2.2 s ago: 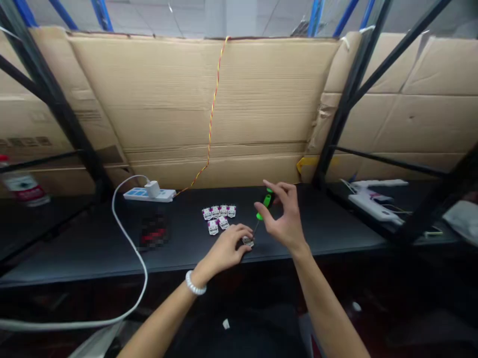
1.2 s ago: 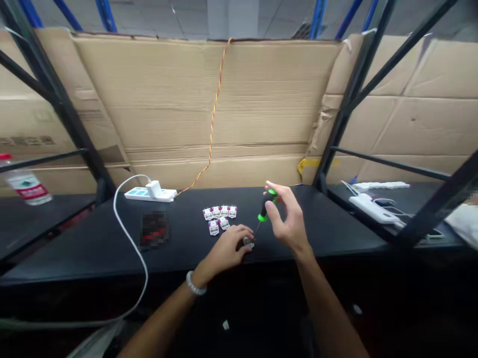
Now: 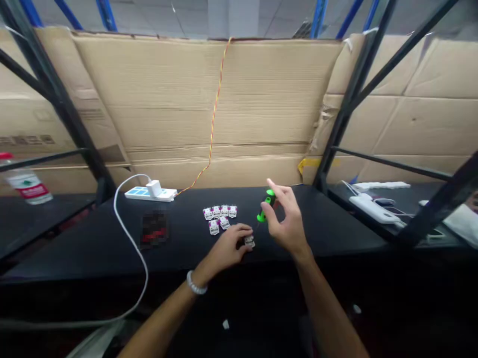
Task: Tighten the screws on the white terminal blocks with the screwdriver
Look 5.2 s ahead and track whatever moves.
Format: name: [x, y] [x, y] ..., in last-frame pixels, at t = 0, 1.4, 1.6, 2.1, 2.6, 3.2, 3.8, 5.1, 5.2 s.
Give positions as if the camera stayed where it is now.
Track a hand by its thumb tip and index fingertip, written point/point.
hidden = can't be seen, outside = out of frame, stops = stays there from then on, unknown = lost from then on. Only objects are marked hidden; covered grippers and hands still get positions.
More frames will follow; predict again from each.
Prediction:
left hand: [251, 248]/[257, 236] [250, 247]/[257, 237] [250, 247]/[257, 237] [250, 247]/[257, 236] [250, 247]/[257, 237] [250, 247]/[257, 237] [251, 247]/[257, 237] [251, 245]/[257, 244] [251, 242]/[254, 248]
right hand: [265, 203]/[263, 181] [264, 203]/[263, 183] [269, 202]/[265, 179] [266, 202]/[267, 180] [268, 205]/[264, 181] [263, 204]/[261, 184] [265, 207]/[264, 185] [272, 201]/[274, 176] [274, 200]/[277, 175]

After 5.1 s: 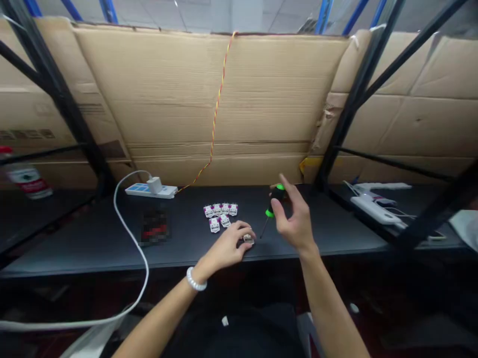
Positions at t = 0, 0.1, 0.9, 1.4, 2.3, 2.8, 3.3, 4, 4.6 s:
green and black screwdriver: [273, 205] [275, 204] [274, 204] [274, 203] [292, 199] [276, 201] [281, 200] [267, 203] [267, 203]
left hand: [251, 244]/[257, 242] [251, 241]/[254, 246] [243, 234]/[250, 239] [246, 234]/[250, 236] [251, 220]/[259, 224] [248, 241]/[254, 233] [253, 237]/[260, 231] stops
right hand: [274, 200]/[276, 174] [276, 199]/[279, 173] [275, 198]/[277, 174] [274, 199]/[276, 174] [292, 192]/[299, 170] [274, 195]/[280, 178] [279, 193]/[286, 176] [264, 198]/[268, 181] [263, 200]/[269, 182]

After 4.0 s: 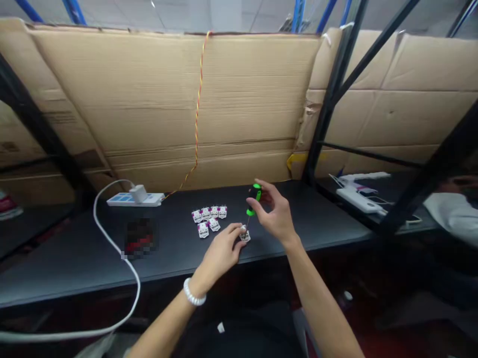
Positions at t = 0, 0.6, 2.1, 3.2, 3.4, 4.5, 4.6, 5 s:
green and black screwdriver: [252, 204] [252, 204] [250, 207] [248, 209] [251, 207] [249, 211] stops
right hand: [248, 200]/[252, 182] [248, 201]/[254, 183] [244, 202]/[251, 186] [245, 202]/[248, 190] [251, 198]/[250, 189] [250, 202]/[244, 189] stops

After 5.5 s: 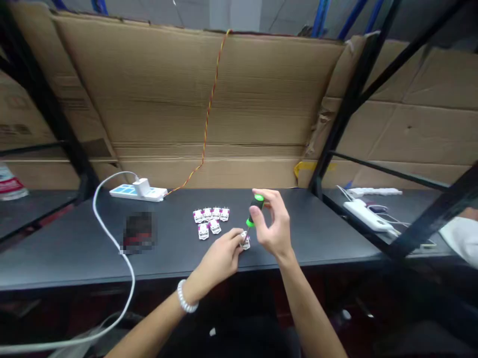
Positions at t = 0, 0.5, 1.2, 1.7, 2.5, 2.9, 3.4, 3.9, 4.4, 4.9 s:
right hand: [253, 205]/[252, 192] [253, 204]/[254, 187] [252, 205]/[254, 188] [260, 204]/[255, 184] stops

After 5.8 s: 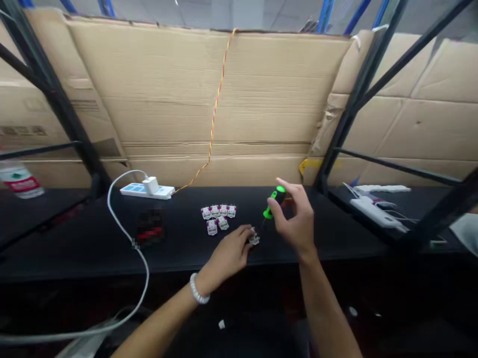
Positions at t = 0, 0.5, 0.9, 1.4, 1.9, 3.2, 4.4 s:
green and black screwdriver: [271, 206] [278, 203] [284, 202] [295, 200] [305, 198] [314, 199] [267, 205]
white terminal block: [254, 238] [256, 239] [258, 241] [260, 240] hidden hidden [267, 221]
white terminal block: [223, 223] [223, 223] [223, 223] [223, 223] [223, 223] [223, 223] [241, 239]
left hand: [250, 243]/[258, 236] [248, 244]/[266, 238] [249, 244]/[263, 237] [255, 241]/[263, 237] [257, 234]/[270, 235] [260, 225]/[270, 230] [242, 248]/[245, 238]
right hand: [271, 199]/[275, 181] [276, 193]/[283, 180] [282, 192]/[291, 178] [293, 190]/[304, 176] [304, 187]/[313, 174] [314, 187]/[323, 174] [267, 199]/[268, 185]

